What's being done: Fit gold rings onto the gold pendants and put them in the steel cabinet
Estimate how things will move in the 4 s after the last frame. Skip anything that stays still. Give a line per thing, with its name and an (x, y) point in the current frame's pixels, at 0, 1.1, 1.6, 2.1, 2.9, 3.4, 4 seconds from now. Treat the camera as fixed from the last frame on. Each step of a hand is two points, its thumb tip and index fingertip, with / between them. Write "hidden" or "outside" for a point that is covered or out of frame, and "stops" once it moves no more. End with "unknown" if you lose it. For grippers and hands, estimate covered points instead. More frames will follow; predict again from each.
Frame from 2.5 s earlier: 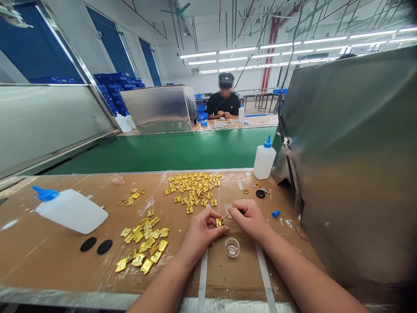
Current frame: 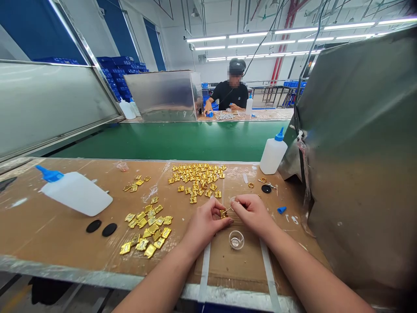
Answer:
thin wooden toothpick: (228, 210) (229, 209) (229, 209) (237, 202) (229, 210) stops
right hand: (232, 204)/(246, 212) (233, 208)/(244, 215) (233, 206)/(244, 215) (240, 198)/(249, 205) (234, 204)/(247, 212) stops

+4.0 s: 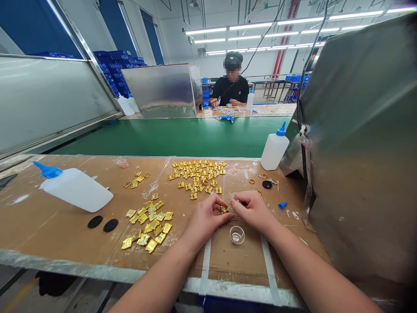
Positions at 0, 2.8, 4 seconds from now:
gold rectangular pendant: (224, 209) (212, 193) (223, 180)
left hand: (234, 214)/(224, 208) (220, 195)/(214, 187) (235, 185)/(225, 180)

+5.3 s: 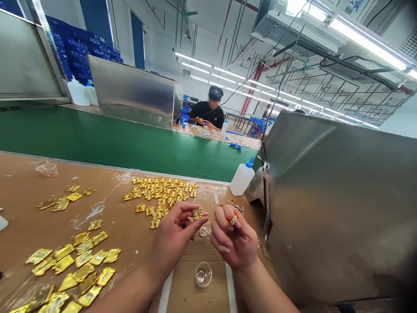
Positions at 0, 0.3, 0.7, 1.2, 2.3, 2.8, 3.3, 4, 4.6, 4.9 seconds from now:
gold rectangular pendant: (197, 213) (198, 213) (199, 217) (199, 219) (201, 220) (198, 223) (203, 224) stops
gold ring: (234, 220) (216, 209) (203, 214) (200, 218) (204, 219) (200, 220) (206, 220) (204, 220) stops
left hand: (206, 218)/(197, 209) (205, 217)/(196, 211) (202, 219)/(199, 214) (202, 222)/(199, 217) (207, 224)/(201, 219) (208, 231)/(200, 222) (203, 223)/(204, 238) (200, 220)/(194, 239) (198, 217)/(202, 235) (198, 217)/(203, 235)
right hand: (236, 210)/(236, 229) (221, 207)/(218, 219) (206, 213)/(203, 223) (200, 216)/(202, 226) (204, 213)/(205, 225) (204, 231)/(197, 224) (207, 227)/(203, 228) (208, 226)/(208, 236) (206, 224)/(207, 221) (206, 225)/(205, 222)

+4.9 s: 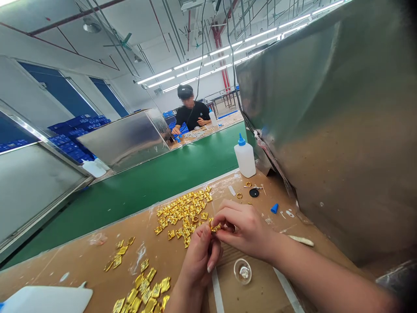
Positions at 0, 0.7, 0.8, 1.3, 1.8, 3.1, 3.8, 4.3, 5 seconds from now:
gold rectangular pendant: (214, 228) (210, 226) (208, 226) (209, 228) (208, 222) (208, 225) (207, 226) (208, 227) (205, 232)
gold ring: (212, 223) (209, 222) (208, 222) (209, 226) (209, 224) (210, 229) (209, 230) (210, 232) (207, 234)
left hand: (209, 225)/(223, 238) (205, 222)/(220, 236) (204, 221)/(218, 236) (204, 223)/(216, 235) (208, 233)/(206, 216) (208, 232)/(209, 224) (204, 237)/(208, 225) (208, 233)/(208, 226) (206, 238)/(206, 227)
right hand: (219, 229)/(215, 228) (216, 232)/(212, 230) (215, 227)/(213, 226) (210, 226)/(217, 235) (209, 225)/(215, 229) (209, 229)/(215, 232) (208, 228)/(215, 232) (209, 229)/(214, 233) (203, 241)/(213, 240)

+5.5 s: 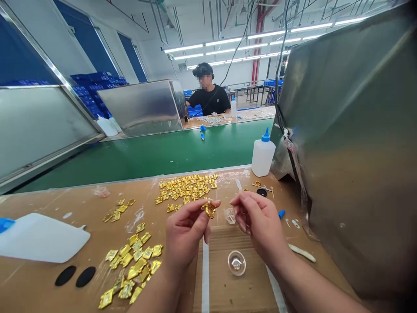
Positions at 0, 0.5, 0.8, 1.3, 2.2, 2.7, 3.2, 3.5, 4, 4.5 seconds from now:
gold rectangular pendant: (208, 208) (200, 208) (201, 214) (210, 201) (212, 185) hidden hidden hidden hidden hidden
gold ring: (210, 212) (196, 214) (198, 222) (209, 207) hidden hidden hidden hidden hidden hidden
gold rectangular pendant: hidden hidden hidden hidden hidden hidden (145, 238) (185, 208) (218, 201) (229, 199)
left hand: (206, 213)/(210, 203) (196, 211)/(202, 206) (198, 218)/(204, 216) (208, 212)/(210, 199) (210, 190)/(214, 189) (157, 215)/(156, 215) (149, 238)/(143, 238) (192, 209)/(190, 208) (221, 203)/(215, 201) (229, 223)/(229, 200)
right hand: (239, 192)/(231, 206) (246, 188)/(240, 203) (245, 188)/(240, 203) (247, 187)/(241, 203) (251, 183)/(242, 196) (239, 190)/(235, 201) (235, 192)/(242, 206) (228, 214)/(244, 222) (235, 217)/(247, 227) (235, 212)/(239, 217)

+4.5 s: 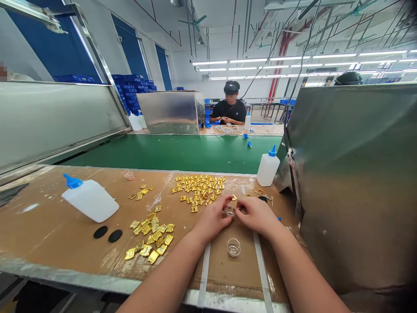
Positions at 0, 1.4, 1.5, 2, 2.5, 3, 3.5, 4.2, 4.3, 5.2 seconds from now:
gold rectangular pendant: (233, 198) (229, 191) (224, 195) (223, 199) (228, 205) (229, 204) (224, 203) (226, 202) (227, 203) (230, 206)
left hand: (230, 218)/(234, 198) (233, 214)/(229, 192) (226, 202)/(225, 195) (227, 201)/(224, 191) (233, 210)/(232, 201) (234, 210)/(232, 201) (229, 208)/(228, 199) (232, 208)/(229, 199) (232, 208)/(229, 199) (234, 212)/(232, 203)
right hand: (237, 209)/(240, 214) (240, 200)/(245, 206) (241, 199)/(245, 205) (244, 196)/(250, 202) (240, 195)/(244, 203) (239, 197)/(242, 203) (242, 198)/(245, 205) (241, 201)/(247, 207) (243, 196)/(249, 203) (238, 198)/(243, 204)

